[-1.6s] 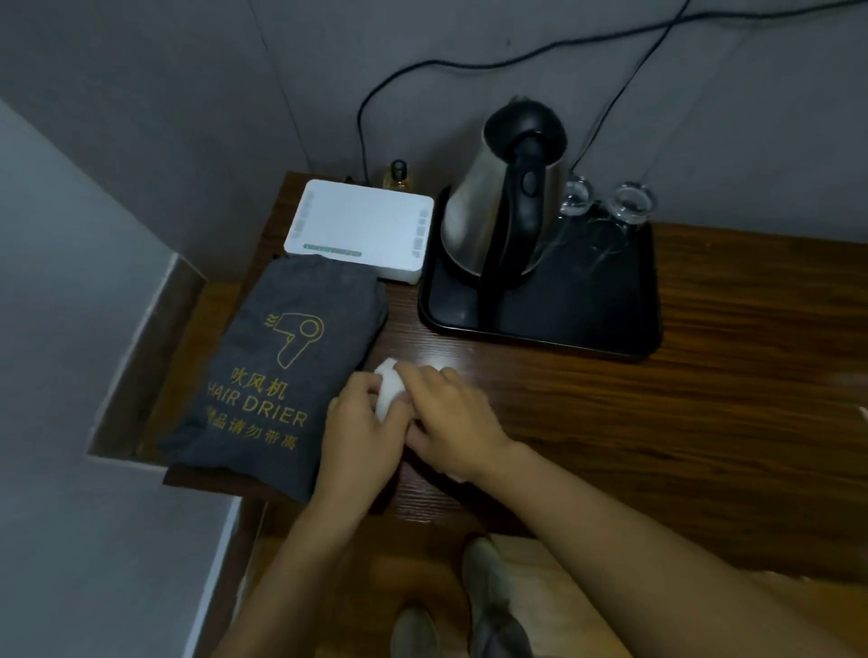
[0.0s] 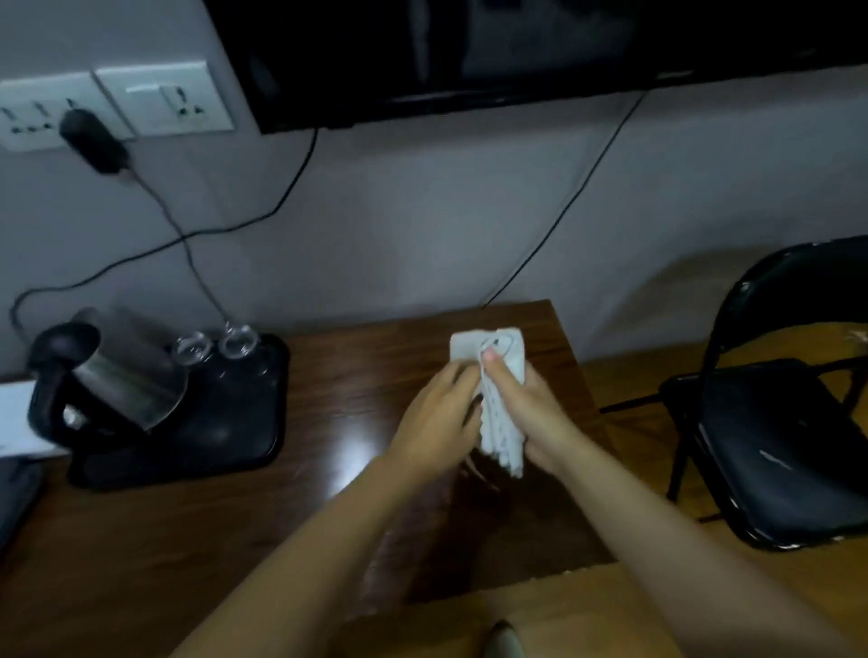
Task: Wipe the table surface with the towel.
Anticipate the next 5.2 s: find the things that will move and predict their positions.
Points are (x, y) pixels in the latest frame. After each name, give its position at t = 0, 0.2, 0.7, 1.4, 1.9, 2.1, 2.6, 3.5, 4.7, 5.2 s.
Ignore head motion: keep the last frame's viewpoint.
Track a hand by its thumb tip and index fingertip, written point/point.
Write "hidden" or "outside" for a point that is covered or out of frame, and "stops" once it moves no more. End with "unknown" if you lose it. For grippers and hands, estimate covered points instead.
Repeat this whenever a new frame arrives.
white towel: (496, 393) (463, 367) (391, 387) (397, 333) (494, 322) (373, 342) (516, 321) (341, 388) (458, 401) (479, 493)
left hand: (483, 399)/(488, 376) (455, 374)/(453, 347) (332, 458)/(326, 441) (330, 408)/(322, 380) (330, 406)/(330, 372) (334, 406)/(334, 402) (360, 391)/(352, 376) (325, 385)/(326, 381) (375, 406)/(376, 406) (405, 432)/(409, 423)
right hand: (478, 350)/(475, 358) (444, 339)/(442, 346) (357, 416)/(361, 374) (374, 354)/(375, 322) (462, 338)/(470, 313) (343, 368)/(338, 344) (493, 338)/(493, 312) (309, 425)/(302, 386) (430, 421)/(422, 400) (460, 534)/(436, 492)

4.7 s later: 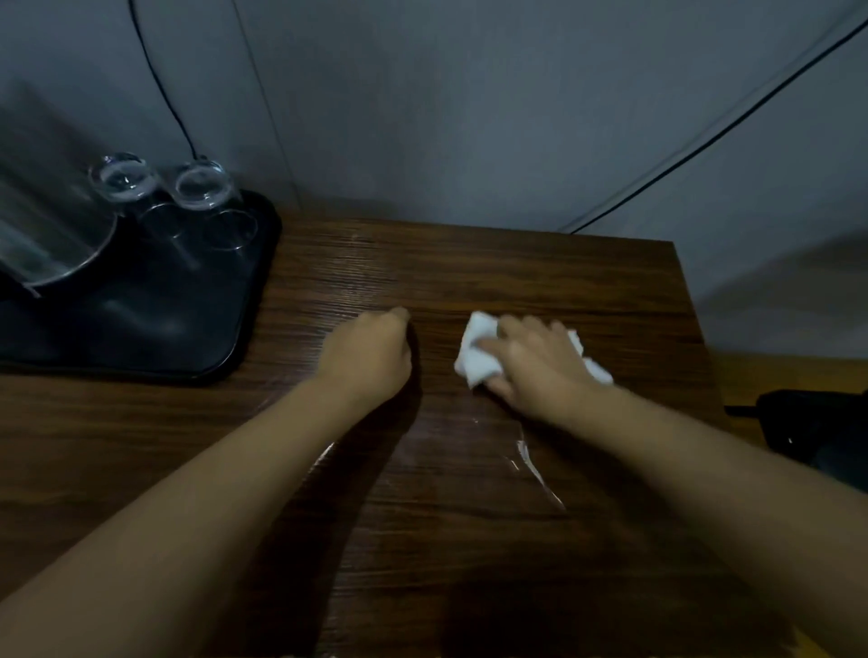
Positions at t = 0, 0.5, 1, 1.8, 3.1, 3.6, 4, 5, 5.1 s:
white towel: (526, 354) (541, 505) (523, 333) (566, 471) (531, 355) (637, 566) (543, 396) (532, 375) (519, 310)
left hand: (400, 332)/(400, 333) (439, 382)/(447, 369) (417, 399)/(424, 381) (463, 433)/(474, 394) (439, 419)/(438, 387) (520, 460)/(493, 405) (480, 457)/(459, 393) (467, 449)/(437, 390) (467, 451)/(435, 392)
right hand: (477, 374)/(468, 341) (500, 564)/(470, 485) (489, 369)/(473, 318) (534, 527)/(504, 451) (500, 400)/(484, 341) outside/(584, 583) (506, 445)/(495, 374) (497, 424)/(483, 359) (482, 352)/(474, 298)

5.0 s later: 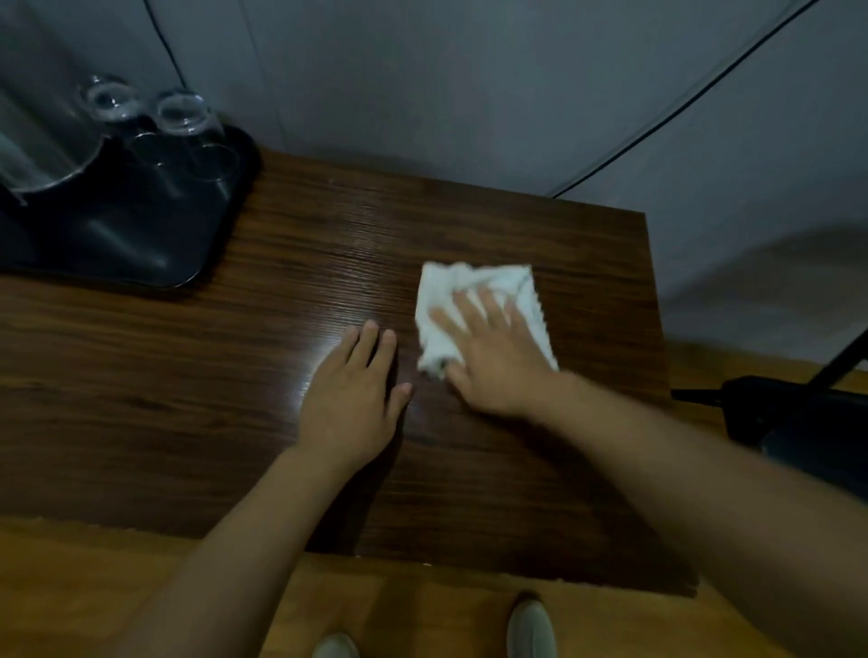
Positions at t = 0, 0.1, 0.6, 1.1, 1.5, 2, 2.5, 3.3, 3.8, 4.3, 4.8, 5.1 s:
white towel: (481, 319) (478, 259) (530, 507) (510, 256) (499, 432) (475, 298) (560, 447) (630, 259) (642, 406) (633, 342) (616, 234) (642, 365)
left hand: (409, 378)/(388, 324) (409, 379)/(386, 325) (406, 380)/(386, 327) (405, 383)/(384, 332) (405, 380)/(384, 329) (404, 382)/(384, 331) (410, 380)/(390, 322) (487, 413)/(502, 358) (498, 429)/(502, 358) (489, 433)/(500, 366) (500, 416)/(504, 348) (500, 415)/(505, 348)
right hand: (444, 361)/(438, 301) (439, 296)/(438, 246) (481, 583)/(482, 509) (476, 291)/(474, 245) (462, 507)/(451, 428) (430, 321)/(437, 271) (519, 515)/(508, 433) (593, 269)/(599, 231) (601, 448)/(594, 383) (595, 373)/(593, 314) (589, 229)/(592, 241) (626, 400)/(611, 352)

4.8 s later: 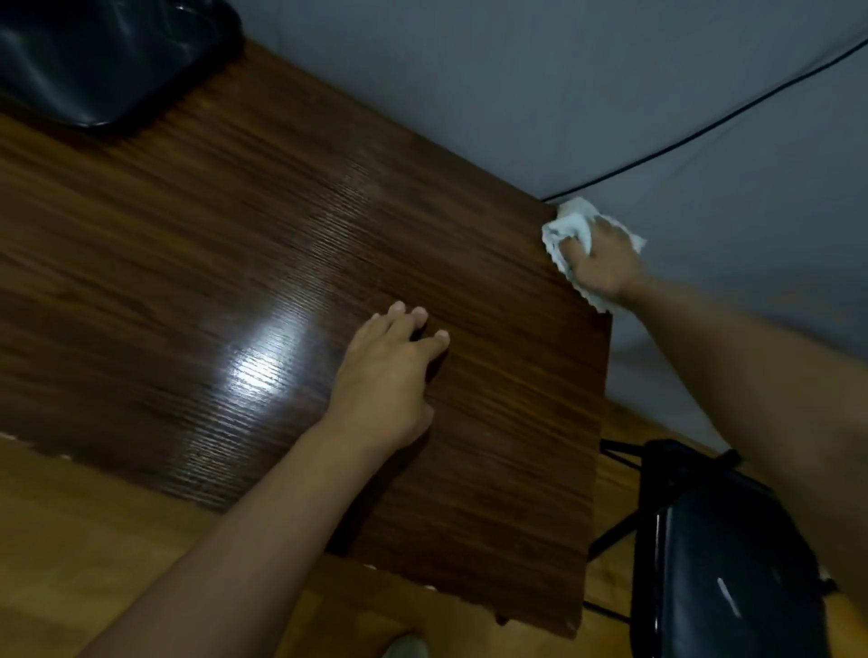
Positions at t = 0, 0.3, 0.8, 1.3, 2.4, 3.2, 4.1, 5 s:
white towel: (590, 248) (583, 377) (555, 556) (588, 266) (478, 564) (464, 559) (513, 211) (453, 393)
left hand: (421, 392)/(446, 319) (421, 390)/(447, 319) (421, 379)/(443, 324) (413, 384)/(445, 326) (375, 318)/(407, 276) (364, 368)/(397, 293) (358, 366)/(399, 287) (284, 340)/(291, 270)
right hand: (566, 232)/(564, 251) (557, 407)/(556, 358) (497, 606)/(517, 503) (545, 254)/(565, 223) (543, 480)/(480, 462) (367, 619)/(392, 499) (479, 174)/(484, 154) (389, 391)/(407, 330)

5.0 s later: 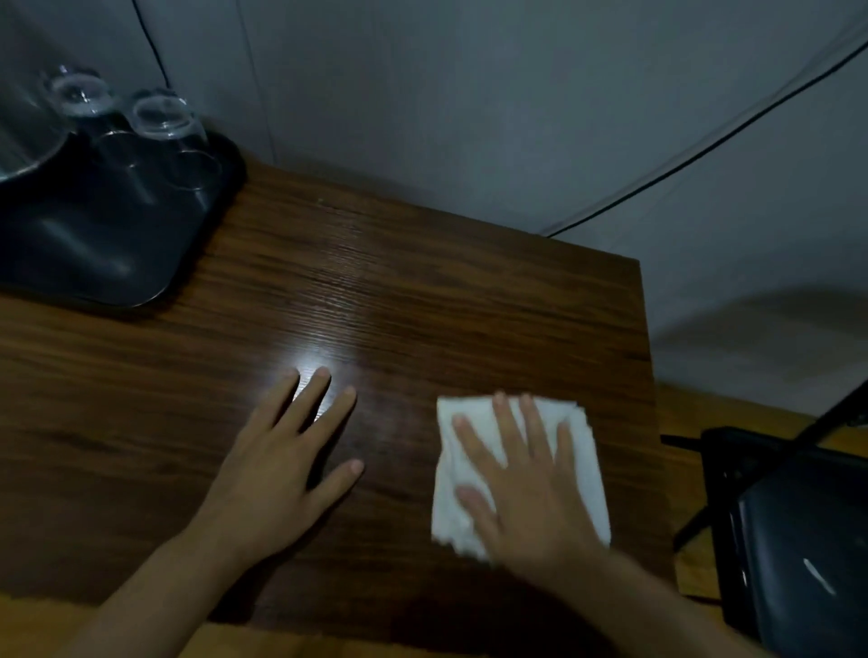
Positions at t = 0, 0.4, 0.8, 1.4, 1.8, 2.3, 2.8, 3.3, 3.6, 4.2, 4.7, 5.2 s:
white towel: (519, 475) (484, 249) (480, 366) (457, 453) (422, 233) (421, 446) (344, 426) (332, 218) (342, 402) (316, 249) (283, 265) (333, 544)
left hand: (358, 464)/(345, 389) (357, 458)/(347, 387) (359, 455)/(346, 383) (335, 446)/(332, 383) (337, 444)/(326, 381) (238, 416)/(250, 366) (203, 410)/(215, 381) (166, 401)/(185, 369) (115, 367)/(131, 344) (76, 351)/(85, 340) (66, 353)/(80, 348) (68, 371)/(94, 363)
right hand: (461, 485)/(462, 419) (440, 233)/(451, 204) (430, 371)/(432, 318) (407, 463)/(408, 397) (374, 218)/(385, 188) (368, 464)/(360, 399) (291, 438)/(282, 374) (279, 205)/(293, 179) (287, 415)/(295, 364) (272, 248)/(274, 212) (229, 272)/(236, 237) (270, 577)/(283, 505)

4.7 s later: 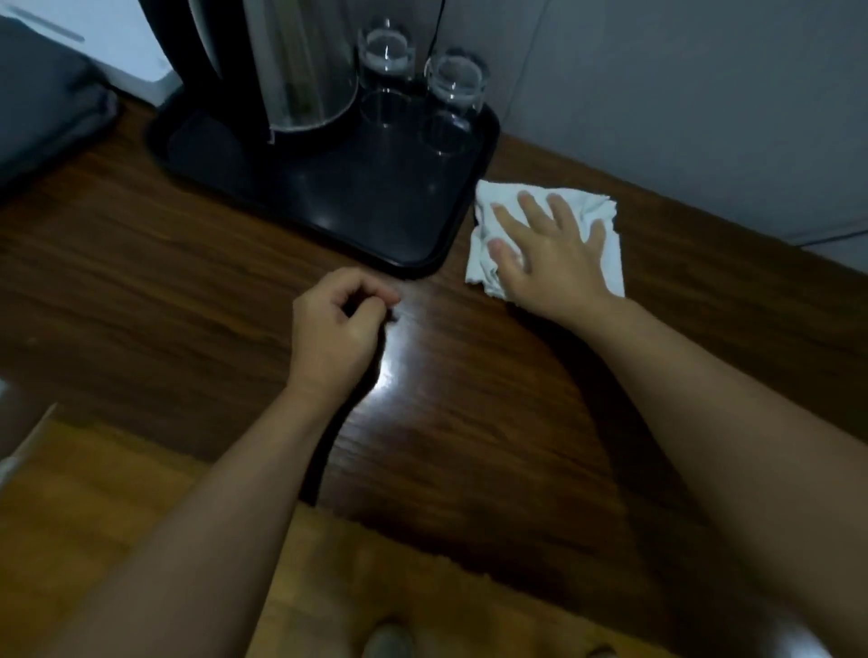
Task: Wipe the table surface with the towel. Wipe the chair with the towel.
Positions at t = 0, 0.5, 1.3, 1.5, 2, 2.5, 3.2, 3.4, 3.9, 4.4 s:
white towel: (547, 244) (611, 539) (286, 334) (240, 385) (310, 347) (91, 361) (54, 269) (91, 352) (433, 341) (547, 402)
left hand: (376, 304)/(393, 301) (373, 320)/(400, 317) (125, 153)/(153, 167) (133, 162)/(158, 174) (125, 167)/(131, 177) (105, 153)/(104, 152) (55, 113)/(81, 126) (89, 146)/(108, 165) (222, 233)/(229, 234) (513, 312)/(539, 297)
right hand: (497, 244)/(496, 208) (552, 556)/(543, 486) (212, 326)/(245, 276) (167, 396)/(195, 330) (252, 324)/(294, 290) (10, 398)/(36, 336) outside/(14, 237) (15, 374)/(37, 305) (390, 308)/(434, 283) (523, 372)/(540, 335)

